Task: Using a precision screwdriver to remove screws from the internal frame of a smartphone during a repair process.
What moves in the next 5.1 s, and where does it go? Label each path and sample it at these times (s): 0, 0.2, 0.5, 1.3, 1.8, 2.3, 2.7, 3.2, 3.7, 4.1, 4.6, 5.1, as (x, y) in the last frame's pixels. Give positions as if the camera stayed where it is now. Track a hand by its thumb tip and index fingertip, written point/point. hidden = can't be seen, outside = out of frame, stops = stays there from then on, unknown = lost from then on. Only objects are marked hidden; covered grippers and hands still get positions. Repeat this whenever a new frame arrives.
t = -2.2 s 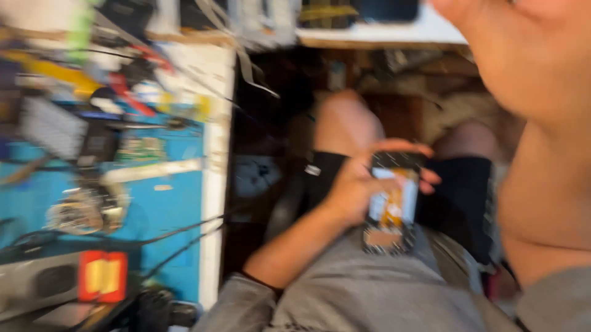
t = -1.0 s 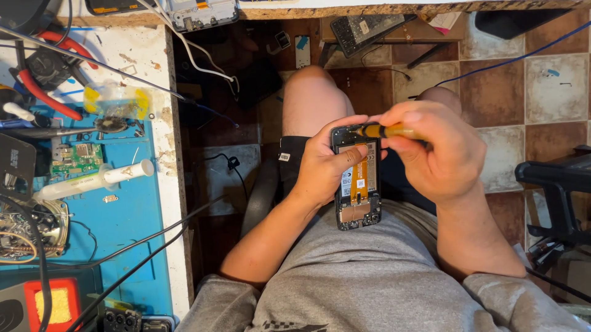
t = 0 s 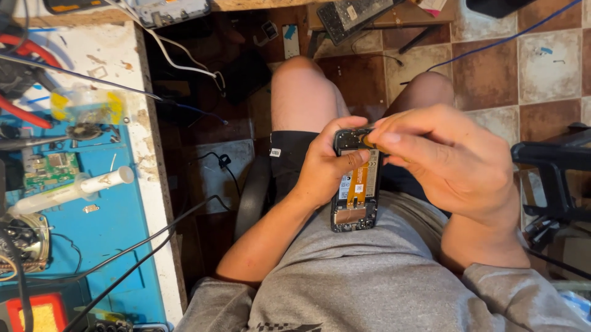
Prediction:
opened smartphone with exposed battery: (356, 180) (360, 182) (369, 177) (356, 162) (351, 160) (350, 159) (347, 158) stops
gold precision screwdriver: (373, 140) (383, 141) (402, 133) (402, 108) (389, 110) (388, 98) (387, 109) (426, 89) (434, 99) (420, 91) (378, 108) (385, 106)
left hand: (370, 155)/(364, 124) (375, 163)/(369, 136) (382, 171)/(383, 126) (363, 148)/(356, 104) (359, 145)/(349, 99) (356, 143)/(346, 100) (353, 140)/(343, 96) (352, 135)/(319, 78) (346, 131)/(347, 131) (346, 133)/(346, 133) (348, 133)/(346, 134) (351, 136)/(350, 137)
right hand: (393, 150)/(387, 134) (391, 158)/(396, 139) (411, 154)/(417, 131) (411, 113)/(410, 86) (396, 116)/(390, 89) (396, 121)/(399, 80) (392, 122)/(404, 95) (423, 95)/(476, 48) (433, 104)/(491, 52) (417, 93)/(468, 50) (390, 120)/(392, 106) (381, 118)/(389, 83)

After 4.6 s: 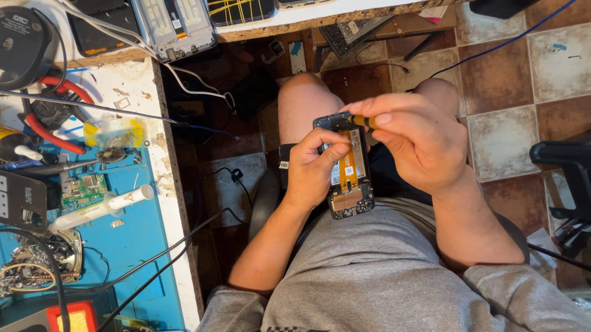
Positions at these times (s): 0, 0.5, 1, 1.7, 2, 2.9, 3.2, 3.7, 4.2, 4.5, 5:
gold precision screwdriver: (368, 122) (373, 120) (383, 115) (374, 116) (379, 112) (381, 113) (382, 113) (390, 115) (376, 115) (391, 108) (423, 108)
right hand: (379, 132)/(380, 120) (371, 131)/(375, 99) (374, 127)/(386, 99) (369, 137)/(374, 100) (383, 125)/(385, 93) (390, 129)/(390, 99) (387, 129)/(392, 98) (402, 123)/(402, 96) (390, 130)/(390, 98) (403, 115)/(414, 75) (436, 112)/(482, 51)

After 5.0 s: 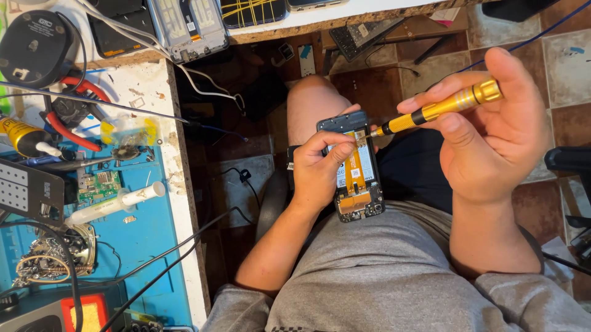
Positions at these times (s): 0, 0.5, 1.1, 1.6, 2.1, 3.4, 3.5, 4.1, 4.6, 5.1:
opened smartphone with exposed battery: (351, 167) (352, 168) (352, 170) (353, 170) (355, 174) stops
gold precision screwdriver: (432, 111) (422, 114) (396, 116) (365, 134) (361, 136) (370, 139) (372, 137) (368, 136) (382, 133) (369, 136)
left hand: (353, 144)/(355, 146) (354, 146)/(355, 148) (358, 157)/(356, 163) (362, 155)/(361, 160) (365, 156)/(363, 161) stops
right hand: (445, 115)/(492, 55) (433, 119)/(472, 62) (401, 120)/(427, 82) (365, 139)/(380, 124) (365, 154)/(374, 129) (372, 153)/(380, 130) (378, 143)/(380, 125) (375, 149)/(378, 126) (384, 135)/(383, 115) (377, 147)/(378, 130)

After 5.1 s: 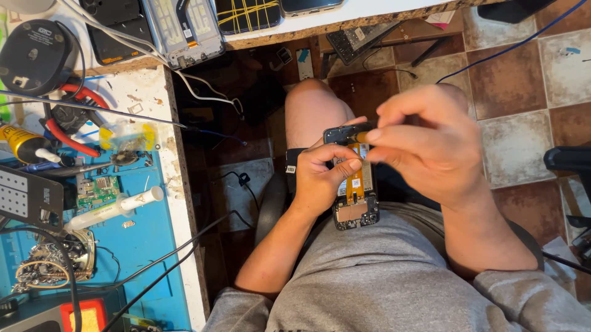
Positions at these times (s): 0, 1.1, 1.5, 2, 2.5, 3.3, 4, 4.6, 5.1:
opened smartphone with exposed battery: (352, 176) (349, 175) (349, 174) (350, 175) (349, 174) (351, 174) (345, 175) (348, 159) (351, 147)
gold precision screwdriver: (363, 136) (379, 135) (379, 132) (375, 134) (410, 117) (360, 141) (374, 162) (376, 145) (403, 144)
left hand: (362, 160)/(359, 164) (360, 158)/(358, 163) (359, 159)/(356, 163) (360, 160)/(357, 163) (358, 158)/(358, 162) (363, 165)/(358, 165) (354, 158)/(352, 160) (358, 146)/(358, 150) (358, 130)/(360, 134)
right hand: (371, 148)/(371, 131) (389, 137)/(387, 115) (391, 134)/(382, 115) (389, 137)/(381, 125) (421, 117)/(429, 93) (359, 139)/(359, 135) (351, 146)/(355, 155) (352, 136)/(347, 140) (369, 149)/(370, 106)

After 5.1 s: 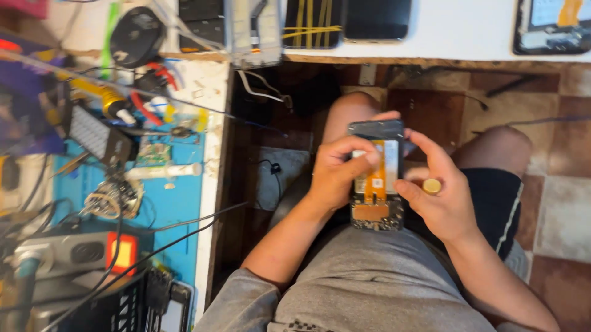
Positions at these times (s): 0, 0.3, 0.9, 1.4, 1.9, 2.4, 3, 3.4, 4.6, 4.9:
opened smartphone with exposed battery: (376, 175) (400, 181) (414, 190) (415, 191) (406, 183) (376, 180) (382, 202) (378, 205) (381, 210) (380, 211)
gold precision screwdriver: (430, 186) (456, 184) (472, 194) (474, 194) (465, 193) (438, 177) (426, 170) (424, 175) (393, 180) (384, 180)
left hand: (385, 163)/(385, 168) (381, 157)/(382, 161) (168, 13)/(173, 6) (163, 10)/outside (318, 75)/(317, 63) (387, 173)/(388, 128) (384, 179)/(393, 151) (382, 182)/(392, 155) (387, 186)/(396, 162) (388, 189)/(397, 162)
right hand: (395, 181)/(410, 139) (417, 179)/(428, 135) (433, 187)/(442, 142) (435, 188)/(449, 144) (429, 185)/(434, 140) (402, 179)/(416, 154) (424, 171)/(472, 154) (429, 175)/(466, 162) (395, 181)/(399, 169) (388, 190)/(396, 173)

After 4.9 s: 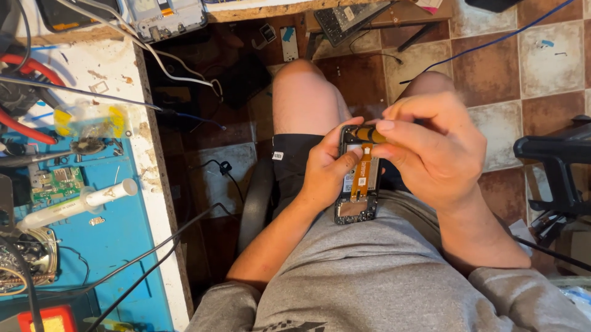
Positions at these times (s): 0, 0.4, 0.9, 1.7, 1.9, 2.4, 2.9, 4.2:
gold precision screwdriver: (371, 135) (374, 141) (359, 148) (363, 142) (372, 140) (383, 128) (419, 122) (376, 145)
left hand: (361, 150)/(362, 119) (338, 142)/(357, 125) (336, 148)/(353, 129) (337, 144)/(353, 129) (339, 144)/(354, 128) (340, 143)/(355, 124) (357, 146)/(362, 147) (372, 159)/(370, 164)
right hand: (377, 144)/(382, 122) (386, 143)/(380, 122) (368, 160)/(362, 148) (375, 165)/(373, 145) (388, 151)/(375, 130) (394, 135)/(394, 100) (432, 131)/(459, 82) (364, 161)/(383, 143)

